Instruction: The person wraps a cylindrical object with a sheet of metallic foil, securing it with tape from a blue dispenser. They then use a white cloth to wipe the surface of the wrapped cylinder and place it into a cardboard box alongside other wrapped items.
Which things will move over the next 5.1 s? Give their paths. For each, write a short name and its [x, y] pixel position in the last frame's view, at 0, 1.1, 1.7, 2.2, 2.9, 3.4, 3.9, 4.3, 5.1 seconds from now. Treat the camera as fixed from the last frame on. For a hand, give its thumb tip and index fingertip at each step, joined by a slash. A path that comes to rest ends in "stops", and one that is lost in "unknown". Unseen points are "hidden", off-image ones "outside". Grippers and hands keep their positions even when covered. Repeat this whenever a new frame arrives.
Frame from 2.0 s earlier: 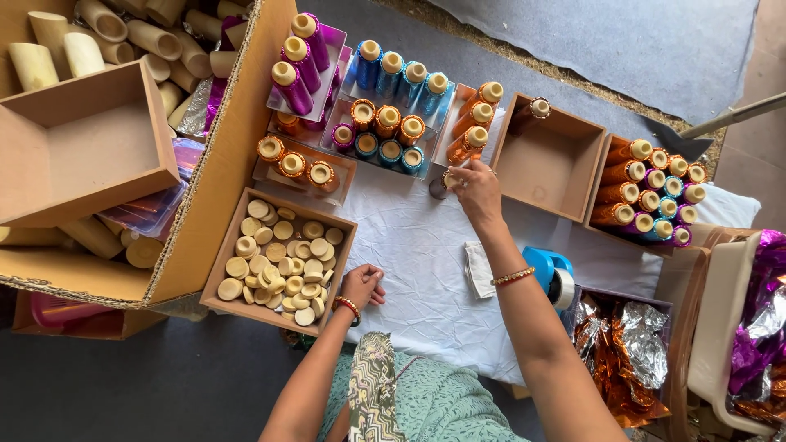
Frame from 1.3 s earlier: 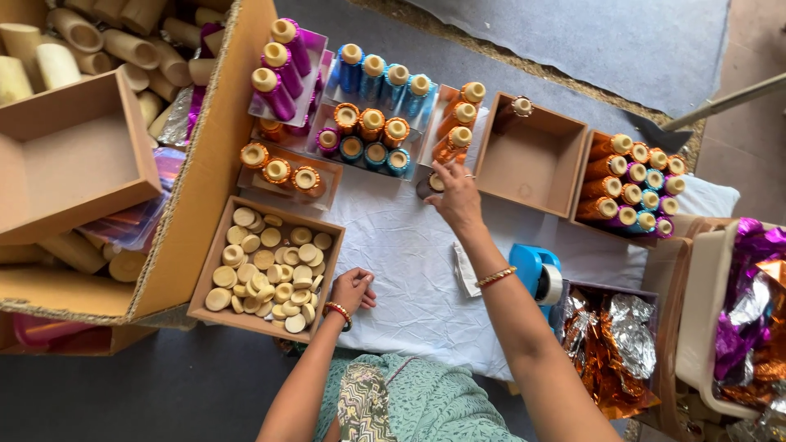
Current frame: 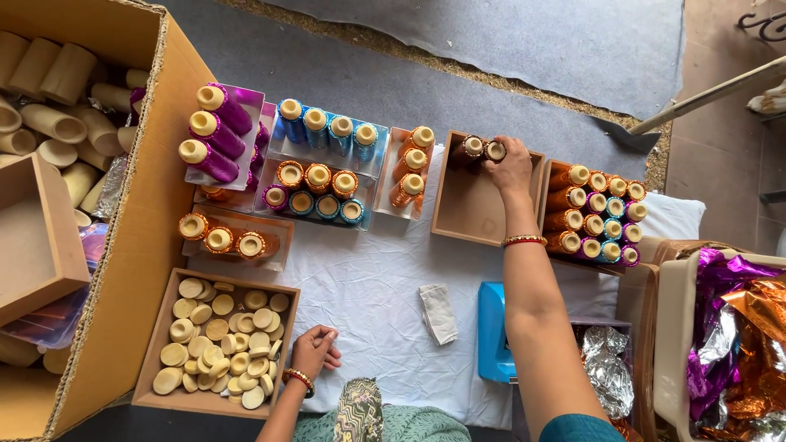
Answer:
dark brown foil-wrapped cylinder: [490, 155] [482, 169] stops
left hand: [333, 333]/[338, 336] [324, 338]/[328, 340] outside outside unknown
right hand: [485, 164]/[497, 140] [415, 351]/[415, 321] [442, 361]/[442, 343] [437, 362]/[437, 345] [432, 360]/[431, 343] [444, 361]/[444, 345] [445, 377]/[446, 361] [499, 384]/[496, 371] [481, 365]/[479, 358]

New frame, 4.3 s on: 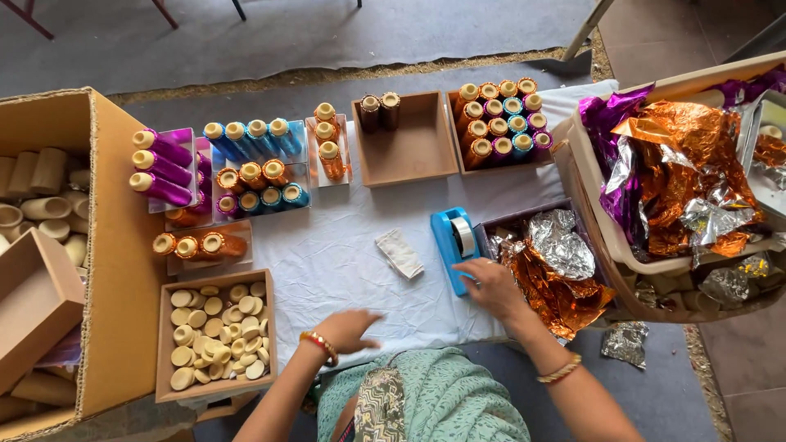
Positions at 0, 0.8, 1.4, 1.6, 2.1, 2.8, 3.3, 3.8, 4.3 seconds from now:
left hand: [379, 343]/[381, 313] [352, 332]/[348, 307] [245, 297]/[240, 284] [258, 297]/[254, 292] [222, 296]/[228, 286] [25, 350]/[30, 346] [3, 416]/outside [31, 410]/[11, 388] outside
right hand: [461, 276]/[456, 267] [440, 266]/[436, 261] [397, 273]/[393, 241] [396, 274]/[390, 244] [403, 267]/[394, 241] [407, 260]/[398, 237] [412, 263]/[405, 237] [412, 265]/[406, 240] [403, 268]/[399, 245]

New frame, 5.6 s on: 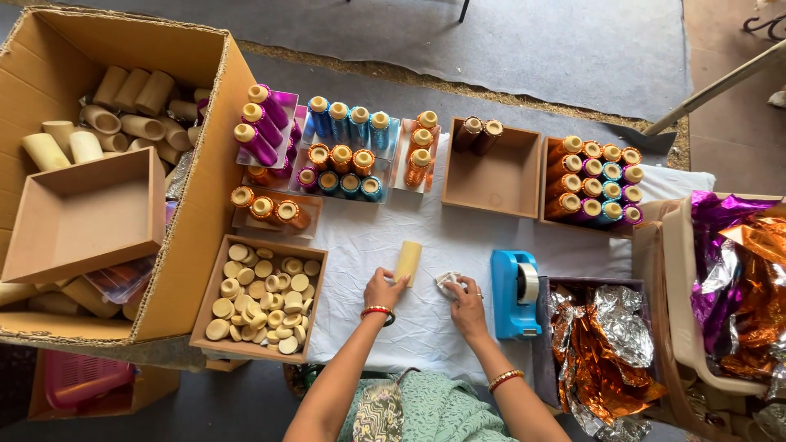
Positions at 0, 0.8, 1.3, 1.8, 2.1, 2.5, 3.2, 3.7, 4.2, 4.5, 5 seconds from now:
small white wiping cloth: [447, 284] [440, 257] [397, 254] [396, 267] [401, 263] [422, 253] [412, 262] [408, 266] [409, 276] [389, 264] [384, 269]
bare cream cylinder: [407, 263] [402, 262] [396, 273] [416, 262] [417, 266] [413, 272] [405, 277] [397, 276] [405, 282] [408, 262] [411, 267]
left hand: [408, 276]/[390, 271] [386, 271]/[384, 262] [399, 285]/[383, 263] [396, 288]/[388, 260] [410, 283]/[392, 260] [408, 285]/[392, 258] [402, 286]/[385, 261] [389, 285]/[375, 259] [404, 290]/[398, 268] [390, 281]/[379, 258] [391, 283]/[380, 261]
right hand: [457, 301]/[446, 282] [447, 274]/[438, 250] [406, 269]/[399, 253] [402, 284]/[393, 266] [411, 274]/[405, 260] [422, 265]/[419, 251] [402, 282]/[401, 265] [402, 282]/[400, 261] [416, 296]/[408, 277] [401, 280]/[385, 263] [399, 283]/[385, 271]

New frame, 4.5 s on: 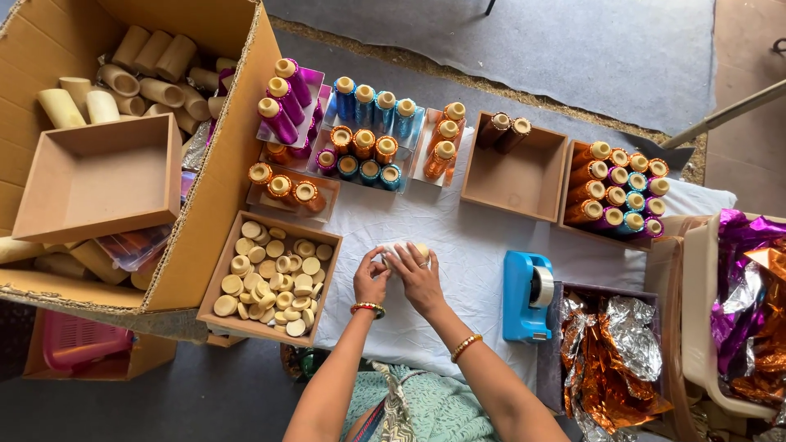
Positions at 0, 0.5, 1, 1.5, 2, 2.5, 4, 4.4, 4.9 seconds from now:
small white wiping cloth: [395, 255] [389, 260] [414, 245] [426, 244] [423, 253] hidden [405, 245] [436, 241] [434, 249]
left hand: [392, 273]/[384, 249] [392, 275]/[384, 252] [393, 271]/[386, 250] [402, 277]/[384, 247] [403, 279]/[388, 250] [399, 279]/[386, 246] [403, 268]/[390, 238] [406, 278]/[389, 244] [410, 285]/[394, 247]
right hand: [404, 273]/[390, 254] [402, 276]/[389, 262] [416, 266]/[407, 245] [423, 270]/[413, 246] [411, 286]/[408, 254] [408, 291]/[384, 261] [415, 275]/[398, 243] [434, 276]/[421, 242] [430, 283]/[415, 251]

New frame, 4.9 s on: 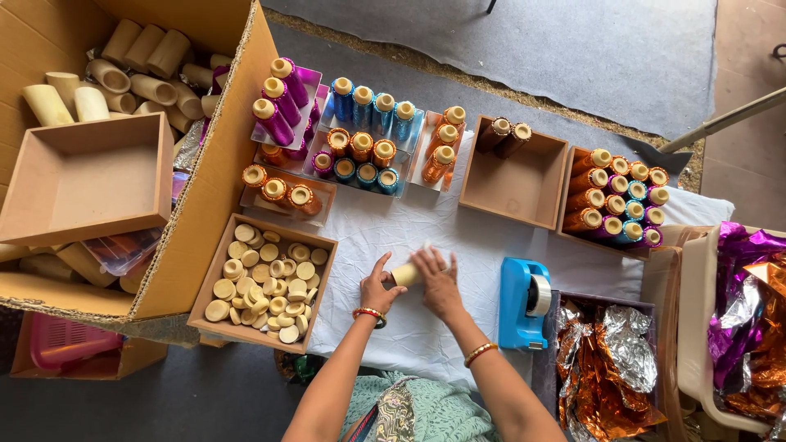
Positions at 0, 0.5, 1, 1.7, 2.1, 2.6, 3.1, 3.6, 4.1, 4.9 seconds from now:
small white wiping cloth: [430, 253] hidden hidden [434, 260] [370, 267] [390, 254] [390, 246] [390, 247] [392, 248] [368, 251]
bare cream cylinder: [407, 274] [421, 270] [421, 264] [410, 269] [398, 265] [407, 279] [400, 280] [399, 281] [401, 282] [412, 276]
left hand: [404, 288]/[389, 250] [401, 287]/[387, 249] [394, 282]/[384, 246] [395, 284]/[390, 257] [375, 269]/[371, 262] [393, 259]/[386, 264] [388, 242]/[390, 242] [382, 238]/[389, 237] [383, 242]/[392, 239] [352, 240]/[362, 232]
right hand: [425, 288]/[410, 255] [412, 297]/[393, 267] [397, 287]/[386, 252] [438, 273]/[430, 243] [420, 276]/[402, 249] [405, 294]/[404, 262] [395, 289]/[391, 273] [400, 286]/[391, 262] [398, 288]/[399, 265] [420, 267]/[428, 264]

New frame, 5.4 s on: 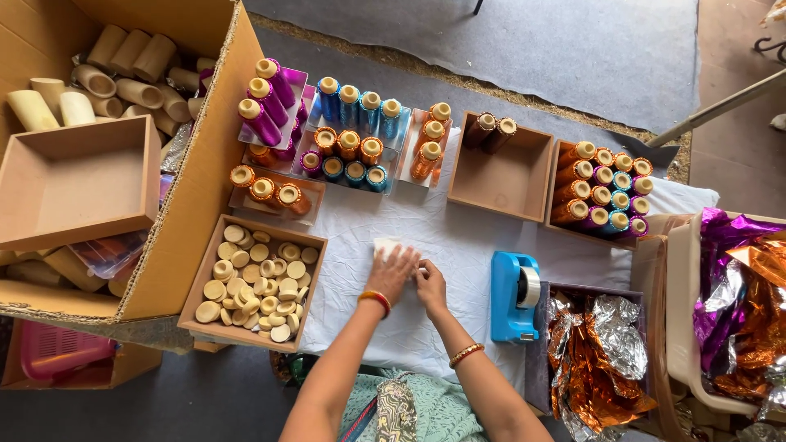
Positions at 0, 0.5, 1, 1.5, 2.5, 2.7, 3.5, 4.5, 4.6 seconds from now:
small white wiping cloth: [387, 247] [401, 251] [399, 261] [388, 266] [365, 275] [378, 264] [408, 272] [388, 283] [398, 280]
left hand: [401, 274]/[418, 249] [409, 285]/[427, 260] [399, 277]/[412, 248] [410, 280]/[414, 251] [372, 287]/[388, 262] [389, 278]/[402, 251] [405, 277]/[418, 253] [376, 285]/[392, 258] [388, 279]/[402, 254]

